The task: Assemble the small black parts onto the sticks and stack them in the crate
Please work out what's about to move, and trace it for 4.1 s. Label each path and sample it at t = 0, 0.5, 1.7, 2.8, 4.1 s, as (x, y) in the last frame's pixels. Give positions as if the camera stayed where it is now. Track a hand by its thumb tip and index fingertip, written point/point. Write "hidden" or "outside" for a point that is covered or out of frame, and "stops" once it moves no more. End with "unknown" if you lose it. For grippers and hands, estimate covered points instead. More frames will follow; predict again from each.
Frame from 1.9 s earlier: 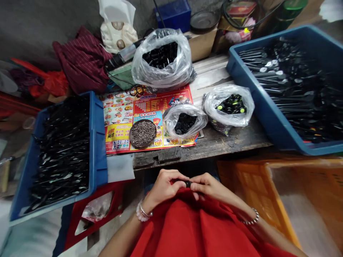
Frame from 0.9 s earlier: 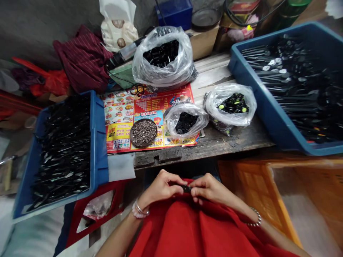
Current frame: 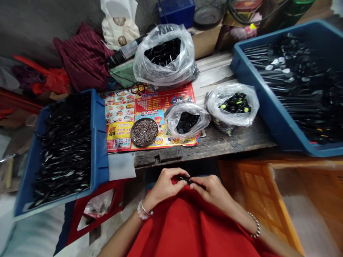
black stick assembly with green dot: (186, 179) (185, 175) (182, 169) (185, 165) (185, 160)
left hand: (184, 182)/(191, 179) (187, 178)/(187, 171) (183, 168)/(182, 166) (187, 169)/(184, 165) (188, 164)/(182, 158)
right hand: (191, 184)/(186, 188) (190, 180)/(188, 186) (248, 119)/(241, 115) (242, 130)/(237, 130) (180, 186)/(174, 186)

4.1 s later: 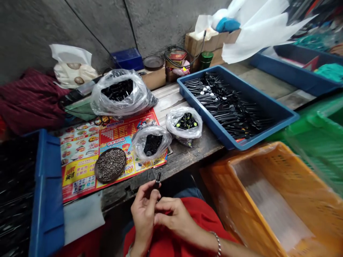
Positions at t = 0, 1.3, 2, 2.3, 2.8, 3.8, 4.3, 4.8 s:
black stick assembly with green dot: (156, 185) (166, 190) (167, 191) (167, 193) (167, 195) (165, 193) (165, 195) (167, 193)
left hand: (158, 189)/(154, 184) (164, 196)/(166, 189) (164, 197)/(166, 191) (165, 198)/(166, 192) (162, 203)/(164, 196) (163, 198)/(165, 192) (164, 198)/(165, 193) (167, 198)/(167, 193)
right hand: (150, 219)/(147, 221) (168, 193)/(168, 186) (170, 193)/(168, 191) (169, 190)/(170, 201) (169, 194)/(174, 187) (166, 191)/(169, 189) (166, 195)/(168, 199) (170, 186)/(170, 185)

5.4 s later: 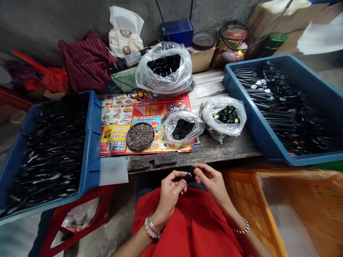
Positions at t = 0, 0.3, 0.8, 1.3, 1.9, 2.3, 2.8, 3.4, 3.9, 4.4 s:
black stick assembly with green dot: (190, 174) (190, 175) (190, 177) (190, 176) (188, 176) (195, 171) (193, 173) (192, 175) (195, 179) (195, 177)
left hand: (188, 180)/(187, 176) (188, 180)/(187, 176) (190, 181)/(189, 178) (189, 181)/(189, 178) (188, 180)/(186, 176) (188, 183)/(185, 178) (185, 186)/(185, 179) (181, 187)/(182, 183) (192, 194)/(183, 182) (194, 194)/(184, 183)
right hand: (191, 173)/(190, 171) (192, 173)/(192, 175) (191, 176)/(196, 184) (190, 176)/(194, 185) (189, 174)/(190, 180) (193, 171)/(196, 173) (187, 180)/(186, 171) (188, 182)/(185, 176) (195, 182)/(189, 178) (194, 181)/(188, 176)

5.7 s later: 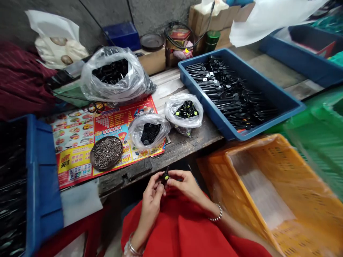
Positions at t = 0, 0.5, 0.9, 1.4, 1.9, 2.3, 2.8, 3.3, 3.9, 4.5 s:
black stick assembly with green dot: (166, 178) (168, 178) (169, 181) (171, 173) (175, 174) (172, 177) (175, 178) (178, 181) (177, 180) (179, 173)
left hand: (164, 183)/(164, 175) (167, 185)/(166, 177) (168, 189)/(168, 180) (170, 186)/(167, 177) (170, 186)/(169, 180) (168, 190)/(167, 182) (166, 192)/(167, 188) (174, 196)/(167, 188) (179, 196)/(167, 189) (178, 190)/(168, 185)
right hand: (166, 182)/(165, 179) (168, 182)/(170, 181) (170, 182)/(177, 190) (170, 174)/(171, 174) (171, 179)/(171, 174) (171, 186)/(169, 186) (171, 186)/(167, 180) (178, 185)/(171, 181) (177, 182)/(171, 179) (180, 174)/(174, 172)

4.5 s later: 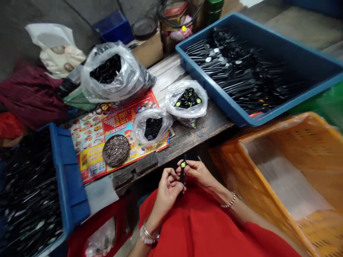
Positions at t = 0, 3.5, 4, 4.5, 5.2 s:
right hand: (184, 167)/(179, 165) (253, 102)/(252, 101) (257, 99)/(253, 100) (278, 80)/(274, 82) (181, 184)/(186, 190)

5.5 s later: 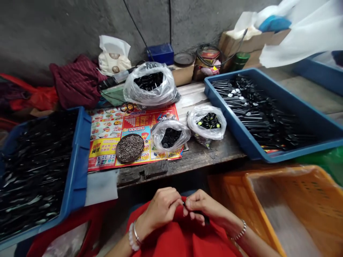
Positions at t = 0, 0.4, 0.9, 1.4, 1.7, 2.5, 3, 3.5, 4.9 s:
black stick with round head: (194, 211) (196, 192) (186, 167) (185, 147) (192, 164) (186, 181) (190, 187) (187, 187) (187, 189)
small black plastic part: hidden hidden hidden hidden hidden hidden (174, 168) (175, 180) hidden
left hand: (179, 198)/(181, 208) (178, 188)/(180, 199) (163, 143)/(168, 136) (164, 147)/(169, 141) (167, 148)/(169, 146) (167, 144)/(170, 146) (173, 169)/(175, 169) (175, 183)/(177, 182) (172, 187)/(175, 184)
right hand: (183, 201)/(185, 215) (193, 195)/(188, 188) (185, 171)/(184, 179) (186, 151)/(184, 155) (190, 159)/(186, 165) (187, 179)/(185, 183) (188, 179)/(182, 179) (185, 182)/(182, 180) (184, 185)/(182, 181)

